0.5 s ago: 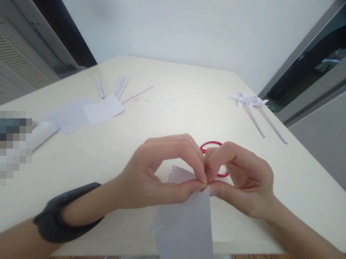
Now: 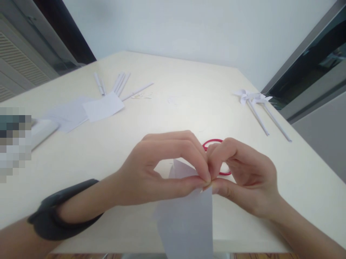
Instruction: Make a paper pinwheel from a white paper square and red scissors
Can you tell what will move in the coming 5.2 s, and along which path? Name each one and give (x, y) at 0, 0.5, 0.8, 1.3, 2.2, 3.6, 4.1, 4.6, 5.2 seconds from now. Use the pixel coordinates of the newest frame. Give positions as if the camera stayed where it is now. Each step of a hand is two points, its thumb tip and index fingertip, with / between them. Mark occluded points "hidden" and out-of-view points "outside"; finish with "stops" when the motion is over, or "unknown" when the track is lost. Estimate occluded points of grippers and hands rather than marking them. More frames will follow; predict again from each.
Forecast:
white paper square with diagonal slits: (187, 216) (210, 227) (216, 217) (209, 229) (200, 191) (197, 196) (202, 200) (195, 199) (208, 207)
red-handled scissors: (210, 150) (210, 150) (210, 150) (210, 150) (210, 150) (210, 150) (208, 154) (211, 144) (216, 130)
left hand: (201, 187)/(217, 190) (206, 179)/(202, 168) (206, 174)/(194, 169) (204, 169)/(199, 168) (203, 154)/(205, 152) (201, 150)/(203, 153) (200, 145)/(200, 151) (201, 144)/(201, 147) (203, 147)/(201, 151)
right hand: (208, 188)/(215, 182) (214, 177)/(212, 175) (210, 172)/(213, 172) (216, 165)/(213, 167) (211, 150)/(209, 151) (216, 157)/(212, 155) (216, 165)/(214, 164) unknown

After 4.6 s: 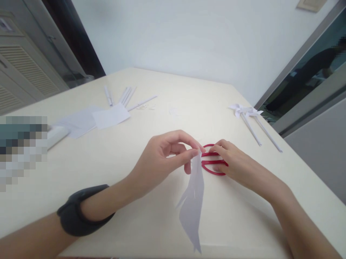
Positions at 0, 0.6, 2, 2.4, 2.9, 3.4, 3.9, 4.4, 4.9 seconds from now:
white paper square with diagonal slits: (194, 197) (204, 203) (201, 200) (202, 199) (194, 200) (195, 198) (198, 195) (195, 194) (190, 198)
red-handled scissors: (208, 152) (212, 139) (211, 152) (211, 151) (213, 153) (213, 155) (212, 152) (221, 142) (208, 160)
left hand: (199, 150)/(199, 153) (201, 153)/(199, 156) (194, 148)/(194, 150) (191, 150)/(194, 148) (195, 147)/(196, 148) (196, 151)/(196, 150) (194, 148)/(194, 148) (194, 146)/(193, 149) (200, 161)/(198, 163)

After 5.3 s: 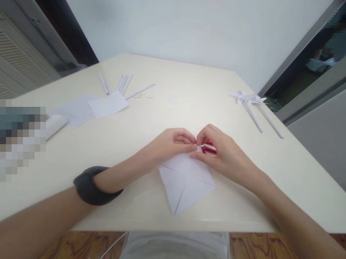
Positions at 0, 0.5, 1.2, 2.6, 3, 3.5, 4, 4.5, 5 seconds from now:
white paper square with diagonal slits: (186, 178) (192, 173) (190, 171) (188, 188) stops
left hand: (199, 147)/(198, 145) (197, 144)/(196, 143) (194, 144)/(196, 141) (188, 162)/(194, 164) (192, 158)/(195, 165) (195, 155)/(199, 161) (195, 157)/(197, 163) (193, 158)/(195, 162) (191, 159)/(195, 163)
right hand: (197, 151)/(200, 146) (201, 147)/(199, 147) (202, 143)/(199, 148) (198, 157)/(199, 159) (198, 153)/(198, 156) (200, 152)/(199, 155) (199, 152)/(200, 156) (198, 154)/(200, 156) (198, 154)/(199, 156)

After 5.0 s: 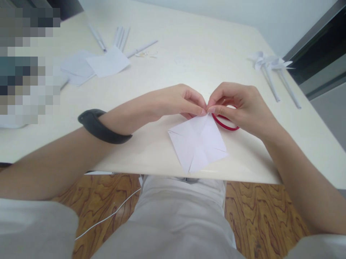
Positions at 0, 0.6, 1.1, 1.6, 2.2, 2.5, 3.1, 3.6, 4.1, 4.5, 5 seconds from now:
white paper square with diagonal slits: (198, 142) (198, 143) (196, 142) (186, 157) (195, 138) (193, 136) (192, 136) (192, 136) (194, 135) (189, 139) (189, 140)
left hand: (203, 115)/(206, 120) (201, 116)/(206, 120) (201, 116)/(205, 121) (187, 131)/(193, 137) (184, 127)/(182, 130) (186, 126)/(186, 131) (188, 126)/(188, 130) (190, 124)/(188, 126) (190, 124)/(187, 128) (184, 126)/(186, 129) (184, 127)/(186, 130)
right hand: (210, 110)/(211, 112) (209, 112)/(209, 114) (210, 111)/(210, 113) (200, 125)/(197, 126) (191, 126)/(189, 121) (195, 125)/(189, 121) (205, 112)/(205, 136) (201, 114)/(204, 132) (201, 119)/(197, 121) (193, 128)/(196, 129) (193, 128)/(194, 130)

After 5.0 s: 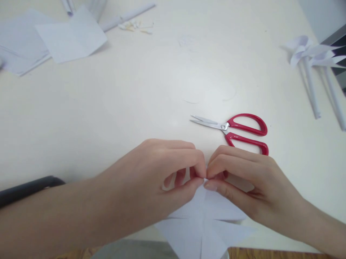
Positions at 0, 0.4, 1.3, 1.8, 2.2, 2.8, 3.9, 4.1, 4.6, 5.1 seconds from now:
white paper square with diagonal slits: (203, 219) (205, 222) (205, 221) (203, 223) (202, 223) (204, 224) (201, 227) stops
left hand: (195, 179)/(198, 190) (197, 181)/(199, 193) (195, 181)/(196, 196) (194, 183)/(195, 196) (191, 182)/(195, 195) (194, 182)/(198, 194) (192, 184)/(196, 200) stops
right hand: (208, 184)/(210, 187) (211, 183)/(210, 190) (213, 183)/(207, 189) (214, 186)/(208, 193) (216, 186)/(210, 195) (215, 184)/(213, 196) (215, 187)/(211, 196) (215, 189)/(209, 194) (217, 189)/(211, 195) (215, 191)/(212, 197)

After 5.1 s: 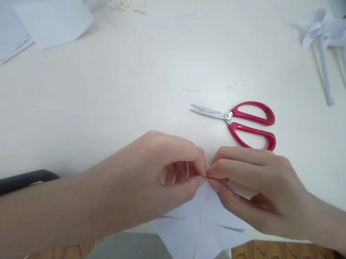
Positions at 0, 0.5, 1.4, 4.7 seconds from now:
white paper square with diagonal slits: (200, 222) (203, 224) (201, 226) (195, 215)

